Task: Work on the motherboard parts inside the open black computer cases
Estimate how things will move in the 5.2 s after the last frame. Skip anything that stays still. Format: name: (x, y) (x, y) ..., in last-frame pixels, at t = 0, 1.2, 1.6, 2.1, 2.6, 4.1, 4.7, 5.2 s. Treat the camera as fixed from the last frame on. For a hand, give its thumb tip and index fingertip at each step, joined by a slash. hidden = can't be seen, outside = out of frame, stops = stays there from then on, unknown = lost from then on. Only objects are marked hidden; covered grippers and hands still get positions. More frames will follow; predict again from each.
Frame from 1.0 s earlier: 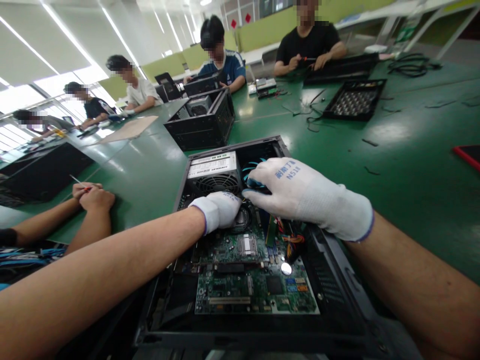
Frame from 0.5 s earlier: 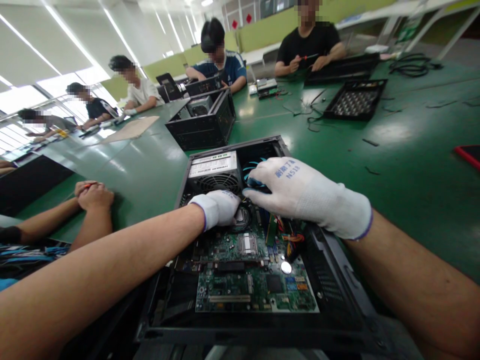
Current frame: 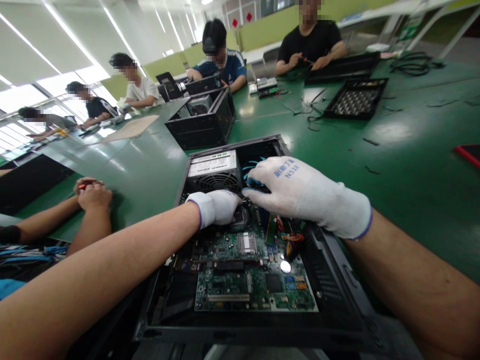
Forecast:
black computer case with green motherboard: (251, 252) (251, 252) (250, 252) (252, 251) (252, 243) (144, 198) (95, 193) (95, 193)
turquoise CPU cooler fan: (257, 173) (256, 174) (255, 173) (255, 174) (235, 172) (26, 176) stops
left hand: (233, 218)/(237, 210) (238, 220)/(239, 209) (239, 221)/(241, 208) (238, 226)/(241, 208) (245, 224)/(244, 204) (187, 243)/(189, 237) (190, 232)/(192, 233) (19, 185)/(46, 203)
right hand: (244, 192)/(255, 186) (245, 193)/(254, 186) (245, 192)/(254, 186) (245, 193)/(255, 187) (249, 182)/(256, 174) (141, 172)/(161, 159) (194, 134)/(195, 123) (202, 128)/(204, 119)

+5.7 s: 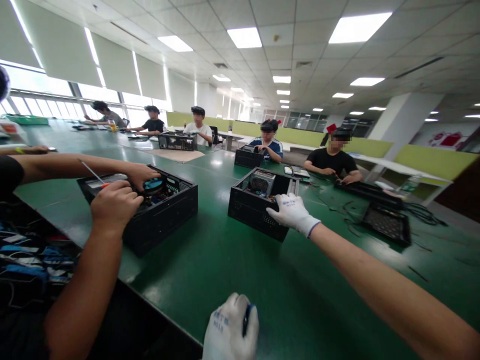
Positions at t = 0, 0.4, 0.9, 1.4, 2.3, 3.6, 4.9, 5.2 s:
black computer case with loose green memory stick: (263, 202) (289, 244) (344, 308) (377, 345) (377, 352) (380, 346) (330, 349) (328, 344)
black CPU cooler fan: hidden (283, 228) (283, 228) (283, 228) (303, 284) (346, 269) (369, 282) (367, 280)
left hand: (249, 294)/(248, 279) (253, 307)/(250, 310) (320, 331)/(307, 326) outside outside outside (293, 305)/(297, 280) (293, 293)/(290, 276)
right hand: (267, 208)/(277, 202) (308, 267)/(321, 266) outside outside (316, 301)/(313, 303) (338, 277)/(343, 270) (367, 281)/(359, 273) (368, 282)/(359, 275)

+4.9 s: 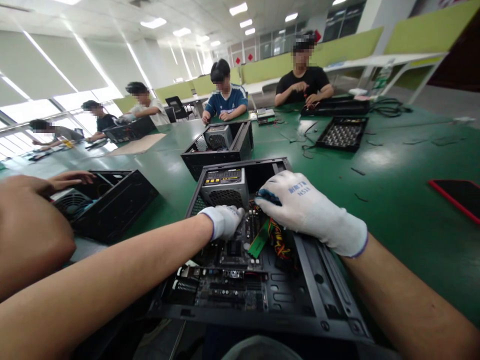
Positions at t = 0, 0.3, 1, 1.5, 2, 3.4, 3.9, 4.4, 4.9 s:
black computer case with loose green memory stick: (255, 255) (253, 254) (252, 249) (251, 249) (251, 249) hidden (95, 209) stops
black computer case with red graphics card: (219, 148) (219, 148) (219, 148) (219, 148) (219, 148) (219, 148) (220, 153) (224, 165) (240, 204)
left hand: (232, 236)/(241, 217) (231, 228)/(234, 217) (234, 228)/(238, 219) (235, 228)/(238, 219) (233, 237)/(236, 225) (103, 207)/(125, 205) (197, 257)/(203, 255) (196, 257)/(201, 256) (189, 260)/(189, 260)

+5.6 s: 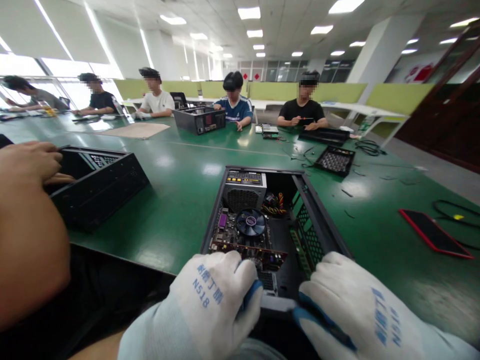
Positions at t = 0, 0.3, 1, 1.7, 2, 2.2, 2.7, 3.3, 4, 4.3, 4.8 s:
black computer case with red graphics card: (270, 240) (272, 243) (273, 245) (274, 245) (275, 246) (276, 246) (276, 247) (269, 254) stops
dark blue CPU cooler fan: (251, 222) (251, 222) (264, 213) (277, 200) (278, 202) (279, 204) (286, 204) stops
left hand: (254, 284)/(246, 291) (254, 281)/(247, 289) (254, 283)/(247, 289) (254, 283)/(247, 289) (254, 283)/(247, 287) (254, 282)/(247, 285) (255, 253)/(258, 239) (245, 229)/(250, 216) (244, 229)/(248, 221) stops
right hand: (304, 306)/(308, 310) (273, 245)/(279, 237) (277, 234)/(276, 233) (274, 204)/(279, 198) (274, 202)/(283, 197) (273, 199)/(284, 198) (282, 198)/(286, 196) (283, 201)/(284, 195) stops

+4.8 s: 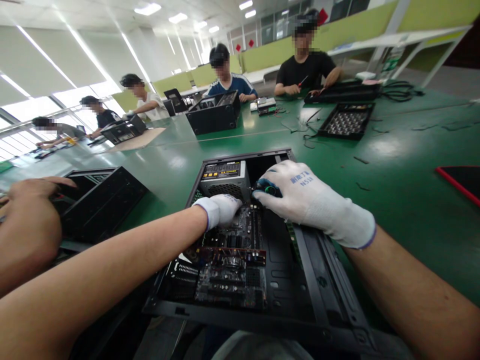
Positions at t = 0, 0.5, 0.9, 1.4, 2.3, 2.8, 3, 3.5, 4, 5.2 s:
black computer case with red graphics card: (255, 248) (255, 250) (256, 249) (258, 248) (254, 230) (222, 217) (177, 213) (94, 205) stops
black computer case with blue motherboard: (214, 113) (214, 113) (214, 113) (214, 113) (214, 113) (214, 113) (214, 113) (214, 113) (222, 137) (235, 166)
dark blue CPU cooler fan: (267, 189) (266, 190) (266, 191) (267, 190) (259, 195) (217, 189) (217, 189) hidden hidden hidden
left hand: (235, 224)/(238, 212) (236, 227)/(237, 213) (235, 226)/(239, 214) (232, 233)/(236, 219) (251, 219)/(247, 207) (142, 279)/(166, 272) (157, 292)/(173, 286) (192, 246)/(198, 239) (187, 243)/(196, 240) (182, 244)/(187, 237)
right hand: (256, 194)/(262, 185) (256, 193)/(262, 185) (256, 194)/(262, 185) (256, 194)/(262, 185) (312, 207)/(312, 186) (240, 193)/(241, 174) unknown

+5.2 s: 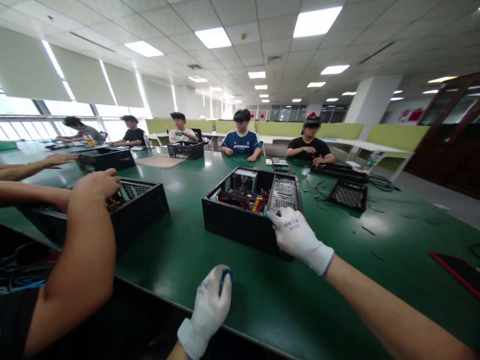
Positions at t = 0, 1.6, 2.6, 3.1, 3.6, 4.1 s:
black computer case with blue motherboard: (253, 208) (306, 280) (313, 288) (315, 285) (313, 288) (312, 299)
square black CPU fan with heatsink: hidden (281, 248) (286, 226) (282, 224) stops
left hand: (226, 276)/(230, 269) (288, 347)/outside (287, 344)/outside (287, 340)/(279, 354) (287, 306)/(287, 298) (277, 255)/(272, 245)
right hand: (276, 225)/(267, 215) (345, 289)/(330, 275) (281, 236)/(291, 224) (279, 225)/(285, 217) (318, 229)/(312, 219) (330, 228)/(320, 220)

